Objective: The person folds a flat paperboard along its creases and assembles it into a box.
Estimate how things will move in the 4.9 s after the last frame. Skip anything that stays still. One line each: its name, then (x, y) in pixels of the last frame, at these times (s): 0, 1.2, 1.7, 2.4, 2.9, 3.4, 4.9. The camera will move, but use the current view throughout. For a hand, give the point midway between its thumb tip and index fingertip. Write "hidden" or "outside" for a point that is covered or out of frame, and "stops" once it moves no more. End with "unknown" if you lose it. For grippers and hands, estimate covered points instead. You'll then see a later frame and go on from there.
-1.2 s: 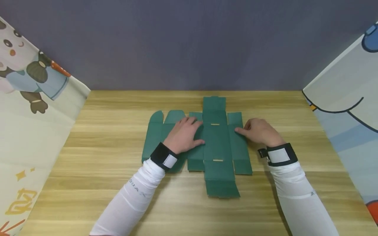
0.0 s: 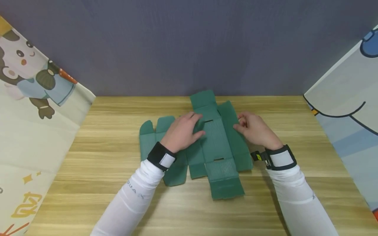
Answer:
green paperboard box: (195, 144) (190, 138) (188, 134) (185, 133) (187, 134) (188, 134) (197, 141)
left hand: (206, 124) (221, 102) (223, 105) (223, 110) (214, 100) (187, 100) (189, 121)
right hand: (237, 122) (233, 115) (234, 114) (234, 114) (234, 114) (235, 115) (229, 109)

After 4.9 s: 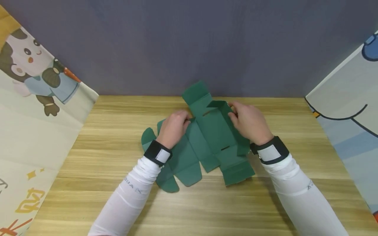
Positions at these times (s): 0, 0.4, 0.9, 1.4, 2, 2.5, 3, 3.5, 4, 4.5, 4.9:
green paperboard box: (200, 140) (208, 143) (214, 142) (214, 144) stops
left hand: (192, 121) (192, 126) (196, 132) (195, 129) (197, 131) (197, 132) (197, 133) (176, 141) (180, 129) (183, 136) (184, 140)
right hand: (231, 109) (221, 107) (213, 110) (209, 115) (206, 122) (203, 132) stops

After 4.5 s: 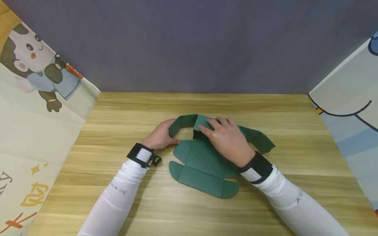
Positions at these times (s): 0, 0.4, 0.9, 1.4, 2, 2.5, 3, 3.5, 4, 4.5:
green paperboard box: (214, 142) (214, 142) (214, 141) (214, 142) (211, 145) (209, 147) (209, 147) (211, 138) (209, 134) (203, 133)
left hand: (184, 132) (185, 136) (190, 139) (193, 137) (199, 129) (191, 127) (190, 126) (191, 117) (199, 117) (196, 115)
right hand: (205, 131) (205, 131) (206, 130) (206, 130) (208, 131) (204, 133) (203, 133) (207, 128) (207, 122) (213, 114)

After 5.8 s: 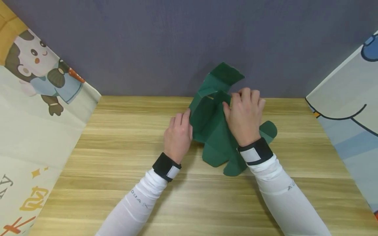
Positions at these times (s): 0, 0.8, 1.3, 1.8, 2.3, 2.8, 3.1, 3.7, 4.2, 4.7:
right hand: (231, 98) (218, 105) (219, 103) (217, 88) (210, 100) (210, 102) (213, 98) (243, 74) (233, 85) (225, 98)

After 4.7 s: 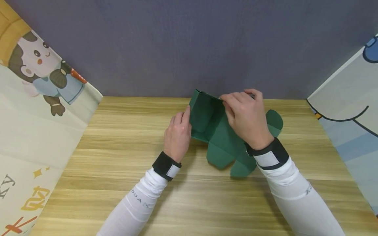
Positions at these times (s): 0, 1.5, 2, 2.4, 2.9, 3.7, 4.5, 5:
green paperboard box: (219, 124) (221, 127) (222, 128) (222, 128) (220, 130) (218, 134) (210, 117) (207, 113)
left hand: (190, 114) (195, 116) (196, 116) (196, 117) (198, 113) (196, 112) (179, 111) (177, 118)
right hand: (226, 98) (219, 103) (222, 100) (223, 99) (221, 101) (209, 108) (219, 137) (216, 139)

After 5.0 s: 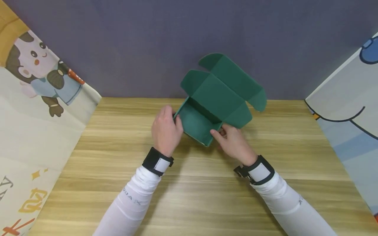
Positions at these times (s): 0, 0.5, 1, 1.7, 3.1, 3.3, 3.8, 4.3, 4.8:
green paperboard box: (206, 109) (207, 113) (208, 120) (206, 125) stops
left hand: (177, 115) (186, 122) (189, 128) (188, 133) (179, 119) (177, 110) (181, 108) stops
right hand: (216, 134) (225, 127) (230, 133) (229, 138) (227, 139) (227, 139) (226, 136) (239, 113) (239, 109)

